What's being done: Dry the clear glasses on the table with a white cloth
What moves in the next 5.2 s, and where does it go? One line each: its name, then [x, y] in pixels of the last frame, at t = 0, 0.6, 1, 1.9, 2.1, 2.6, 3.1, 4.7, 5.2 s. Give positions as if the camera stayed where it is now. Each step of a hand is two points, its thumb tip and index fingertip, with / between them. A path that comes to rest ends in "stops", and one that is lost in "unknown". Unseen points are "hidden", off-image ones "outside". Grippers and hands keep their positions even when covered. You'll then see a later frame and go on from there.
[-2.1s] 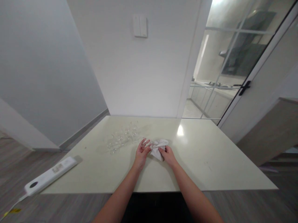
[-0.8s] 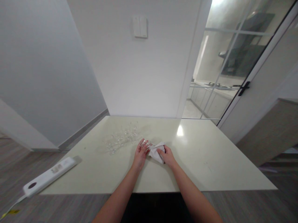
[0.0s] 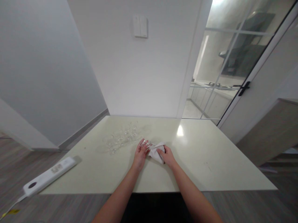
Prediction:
clear stemmed glass: [149, 146] [148, 146] [148, 146] [149, 146] [149, 146] [149, 146] [148, 147] [184, 131] [184, 131]
left hand: [146, 145]/[143, 140] [146, 145]/[143, 140] [146, 146]/[143, 139] [146, 145]/[143, 139] [146, 145]/[143, 140] [146, 145]/[143, 140] [146, 145]/[143, 140] [189, 131]/[184, 123] [189, 131]/[183, 123]

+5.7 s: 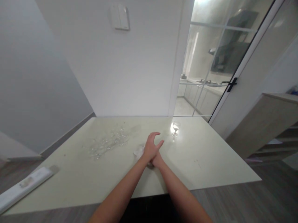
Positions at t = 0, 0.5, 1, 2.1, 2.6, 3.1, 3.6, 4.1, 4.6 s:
clear stemmed glass: [115, 138] [115, 138] [115, 138] [115, 138] [115, 138] [120, 137] [146, 146] [148, 149] [146, 150]
left hand: [163, 140]/[161, 134] [147, 148]/[148, 147] [145, 148]/[146, 148] [157, 167]/[159, 151] [130, 142]/[120, 141] [126, 137]/[119, 138] [145, 150]/[142, 144] [143, 150]/[143, 150] [140, 150]/[140, 151]

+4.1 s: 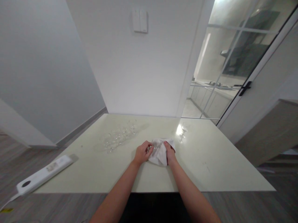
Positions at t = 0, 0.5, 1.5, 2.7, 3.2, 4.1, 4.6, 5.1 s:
white cloth: [160, 153] [159, 155] hidden [156, 152] [159, 152] [158, 158] stops
clear stemmed glass: [157, 147] [156, 148] [154, 147] [151, 143] [152, 144] [154, 153] stops
left hand: [152, 148]/[152, 147] [149, 147]/[149, 149] [145, 141]/[145, 146] [139, 138]/[141, 143] [141, 139]/[143, 144] [145, 147]/[146, 150] [145, 147]/[145, 151] [143, 147]/[143, 150]

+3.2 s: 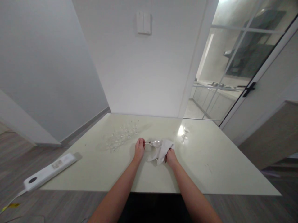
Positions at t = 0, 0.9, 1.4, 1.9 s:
white cloth: [161, 152] [160, 158] stops
clear stemmed glass: [154, 144] [155, 153] stops
left hand: [143, 139]/[145, 144] [147, 147]/[148, 150] stops
right hand: [163, 146]/[161, 144] [159, 152]/[158, 152] [158, 152]/[157, 151] [157, 153]/[157, 151]

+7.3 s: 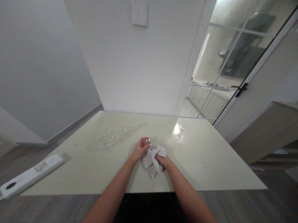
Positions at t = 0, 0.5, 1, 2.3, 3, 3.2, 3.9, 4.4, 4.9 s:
white cloth: [154, 160] [153, 160] [153, 160] [153, 160] [154, 158] [155, 153] stops
clear stemmed glass: [149, 146] [150, 147] [150, 147] [149, 146] [147, 144] [144, 140] [145, 140] [148, 142] [148, 142]
left hand: [150, 145]/[148, 139] [148, 145]/[149, 139] [148, 145]/[149, 139] [150, 145]/[149, 139] [145, 141]/[146, 137] [137, 137]/[139, 134] [139, 138]/[138, 133] [149, 145]/[143, 136] [148, 144]/[142, 136]
right hand: [152, 154]/[149, 152] [152, 154]/[149, 151] [152, 154]/[149, 151] [151, 154]/[148, 151] [153, 147]/[149, 150] [159, 143]/[153, 144] [155, 146]/[153, 144] stops

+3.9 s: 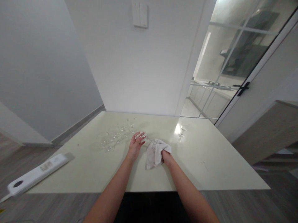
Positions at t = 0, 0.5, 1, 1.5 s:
left hand: [141, 138]/[139, 133] [150, 144]/[144, 136] stops

